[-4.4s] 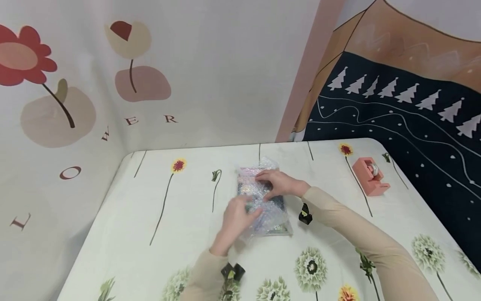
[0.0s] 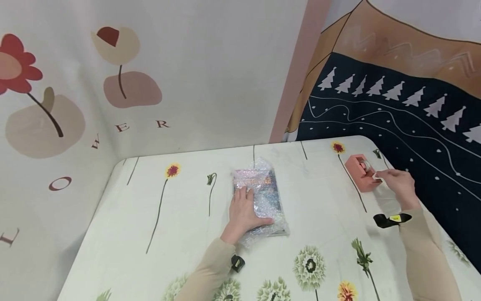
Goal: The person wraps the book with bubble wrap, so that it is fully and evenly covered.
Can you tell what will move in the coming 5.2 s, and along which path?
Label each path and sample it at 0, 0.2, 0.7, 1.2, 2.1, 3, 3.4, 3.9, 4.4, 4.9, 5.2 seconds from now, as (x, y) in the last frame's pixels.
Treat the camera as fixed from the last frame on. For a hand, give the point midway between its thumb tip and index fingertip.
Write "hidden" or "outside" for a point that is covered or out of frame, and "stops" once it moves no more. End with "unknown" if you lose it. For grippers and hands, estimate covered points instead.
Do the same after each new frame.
piece of clear tape: hidden hidden hidden hidden hidden hidden hidden (372, 191) (372, 193) (362, 179) (343, 174)
right hand: (372, 174) (374, 177) (372, 181) (374, 183) (374, 190) (373, 187) (372, 190) (372, 189) (374, 189) (358, 179) (339, 174)

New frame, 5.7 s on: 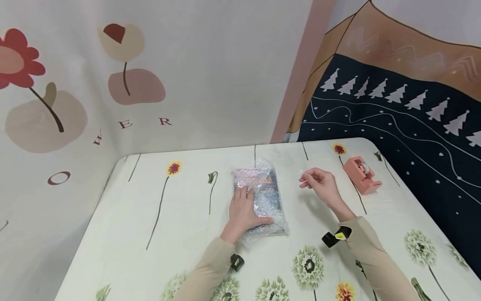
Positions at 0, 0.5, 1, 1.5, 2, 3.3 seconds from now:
piece of clear tape: (302, 174) (270, 179) (255, 185) (254, 188) (254, 190) hidden
right hand: (297, 176) (267, 182) (251, 189) (251, 193) (253, 197) (263, 196)

